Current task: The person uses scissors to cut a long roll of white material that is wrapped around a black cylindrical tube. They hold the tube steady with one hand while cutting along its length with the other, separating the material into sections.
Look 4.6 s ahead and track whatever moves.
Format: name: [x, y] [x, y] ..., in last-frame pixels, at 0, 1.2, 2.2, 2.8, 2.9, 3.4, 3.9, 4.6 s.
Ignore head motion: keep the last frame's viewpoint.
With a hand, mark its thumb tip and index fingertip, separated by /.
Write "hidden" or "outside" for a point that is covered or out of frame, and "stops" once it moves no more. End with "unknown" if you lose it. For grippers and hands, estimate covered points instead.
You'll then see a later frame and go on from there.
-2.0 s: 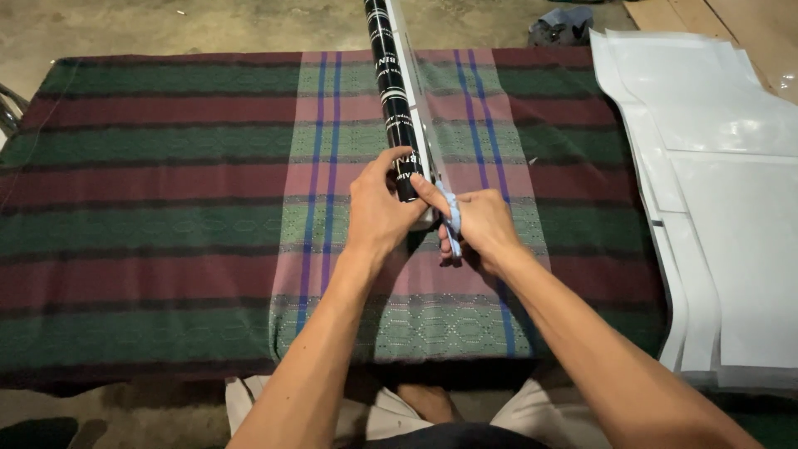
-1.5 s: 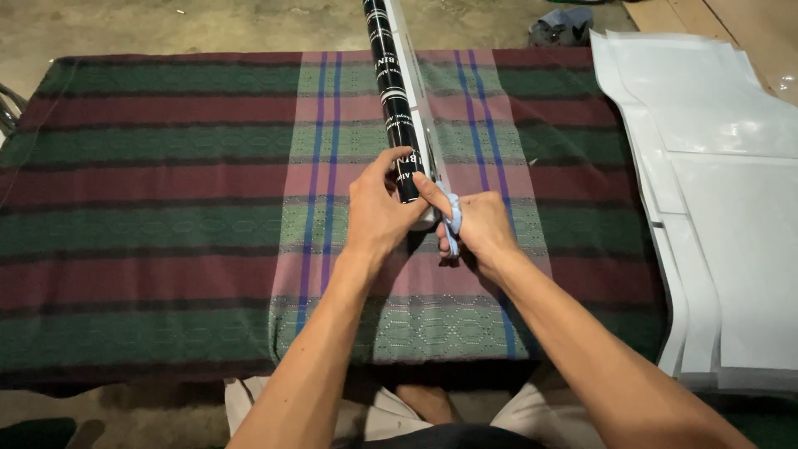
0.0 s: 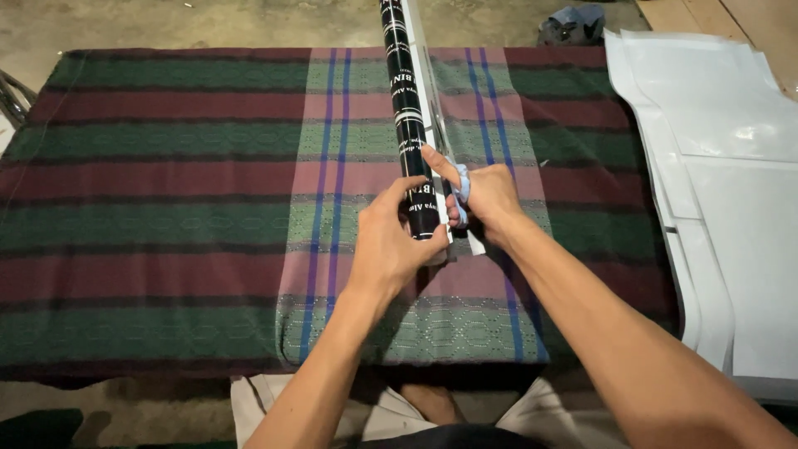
black printed roll with white backing: [408, 115] [411, 143] [414, 179] [416, 177] [415, 177] [415, 177] [412, 177] [414, 192]
scissors with light blue handles: [454, 168] [449, 168] [451, 163] [458, 175] [455, 169] [448, 158] [446, 149] [444, 148]
left hand: [447, 230]/[427, 181] [424, 139]/[405, 101] [432, 197]/[413, 150] [430, 161]/[413, 126] [429, 160]/[412, 125] [426, 160]/[410, 126] [424, 163]/[409, 128] [429, 190]/[407, 142]
right hand: [426, 154]/[443, 191] [424, 147]/[434, 183] [427, 148]/[443, 185] [436, 177]/[448, 203] [433, 165]/[445, 195] [430, 158]/[442, 181] [422, 145]/[437, 173] [423, 143]/[436, 171]

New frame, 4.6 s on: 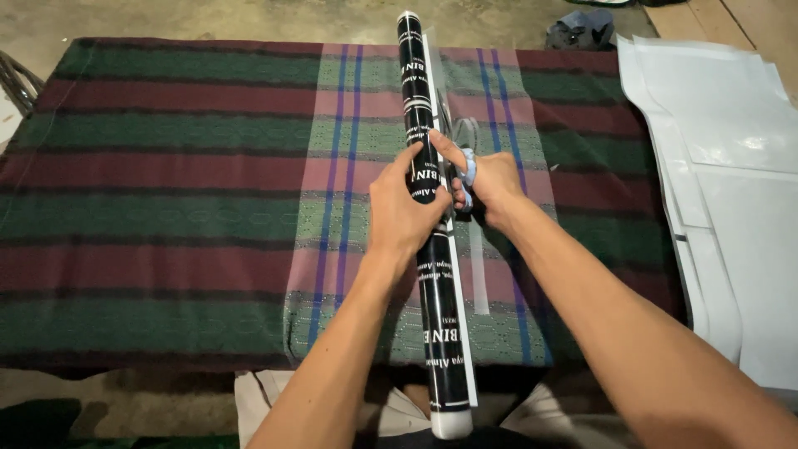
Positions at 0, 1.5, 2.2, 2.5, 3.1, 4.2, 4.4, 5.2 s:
black printed roll with white backing: [426, 193] [426, 214] [424, 212] [424, 210] [423, 207] [423, 210] stops
scissors with light blue handles: [458, 150] [452, 123] [453, 117] [449, 110] [445, 86] [478, 83] [500, 119] [512, 85]
thin clear plastic strip: [474, 187] [474, 187] [474, 187] [474, 187] [474, 187] [474, 187] [474, 187] [493, 149]
left hand: [442, 191]/[421, 143] [432, 141]/[414, 108] [427, 138]/[411, 106] [426, 137]/[409, 106] [424, 134]/[410, 104] [426, 136]/[410, 107] [431, 147]/[411, 110] [435, 172]/[408, 130]
right hand: [437, 145]/[449, 173] [423, 111]/[448, 146] [423, 103]/[449, 141] [422, 97]/[445, 135] [416, 73]/[439, 105] [472, 106]/[467, 105] [493, 158]/[494, 145] [507, 117]/[501, 113]

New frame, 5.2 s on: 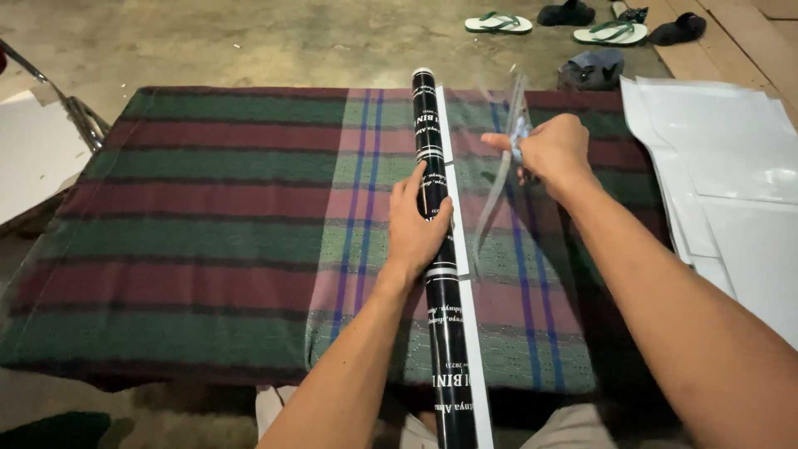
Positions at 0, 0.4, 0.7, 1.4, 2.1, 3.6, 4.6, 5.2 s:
black printed roll with white backing: [439, 239] [439, 238] [440, 239] [440, 226] [429, 190] [429, 190] [432, 188] [439, 156]
scissors with light blue handles: [517, 125] [535, 176] [518, 193] [512, 198] [560, 222] [470, 176] [478, 193] [497, 190]
thin clear plastic strip: [500, 181] [501, 161] [489, 191] [489, 191] [489, 191] [489, 191] hidden hidden
left hand: [448, 202]/[423, 164] [449, 202]/[426, 164] [459, 213]/[422, 170] [458, 257]/[426, 202] [441, 202]/[418, 166] [446, 207]/[418, 171] [447, 263]/[417, 200] [461, 211]/[420, 165]
right hand: [513, 153]/[508, 149] [515, 207]/[527, 207] [504, 226]/[517, 218] [507, 227]/[499, 227] [561, 251]/[559, 250] [475, 222]/[487, 191] [483, 238]/[487, 217] [478, 230]/[501, 212]

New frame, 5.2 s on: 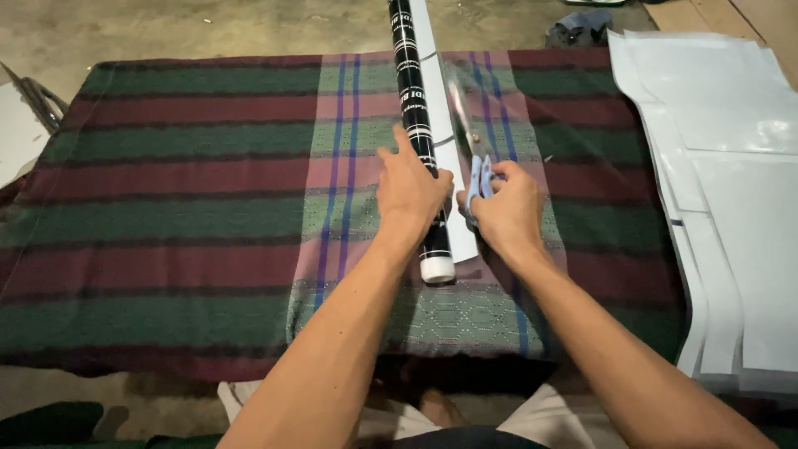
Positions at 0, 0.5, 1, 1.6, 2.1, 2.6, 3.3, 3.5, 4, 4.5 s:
black printed roll with white backing: [415, 118] [360, 120] [301, 126] [375, 84] [380, 95] [357, 104] [333, 111] [334, 114] [348, 95] [343, 85]
scissors with light blue handles: [478, 152] [484, 151] [501, 143] [575, 112] [467, 136] [465, 145] [464, 145] [464, 146] [472, 144] [440, 189]
left hand: [440, 176]/[397, 129] [377, 197]/[336, 142] [320, 222]/[287, 183] [406, 168]/[387, 154] [401, 166]/[370, 135] [370, 179]/[348, 141] [353, 194]/[335, 156] [357, 211]/[336, 162] [370, 167]/[362, 132] [390, 155]/[385, 155]
right hand: [459, 195]/[482, 176] [465, 195]/[488, 179] [480, 188]/[506, 171] [549, 158]/[584, 140] [443, 182]/[478, 153] [439, 189]/[483, 154] [438, 189]/[484, 157] [439, 189]/[484, 157] [447, 186]/[491, 149] [415, 219]/[434, 227]

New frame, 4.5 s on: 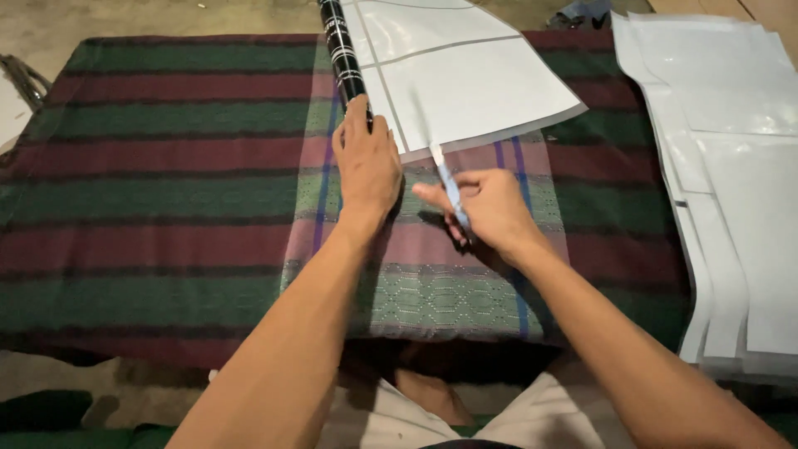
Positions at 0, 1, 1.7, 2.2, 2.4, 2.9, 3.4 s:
black printed roll with white backing: [342, 52] [350, 74] [345, 75] [347, 77] [346, 78] [347, 83] [347, 85]
scissors with light blue handles: [440, 162] [457, 237] [431, 214] [432, 214] [426, 203] [421, 195] [415, 179]
left hand: [389, 130]/[384, 130] [412, 161]/[396, 155] [405, 161]/[393, 154] [407, 163]/[393, 156] [404, 164]/[393, 158] [402, 164]/[392, 158] [394, 159]/[388, 158]
right hand: [414, 192]/[433, 203] [448, 232]/[458, 271] [409, 212]/[448, 250] [409, 215]/[450, 252] [402, 199]/[423, 239] [398, 201]/[422, 234] [387, 173]/[419, 210]

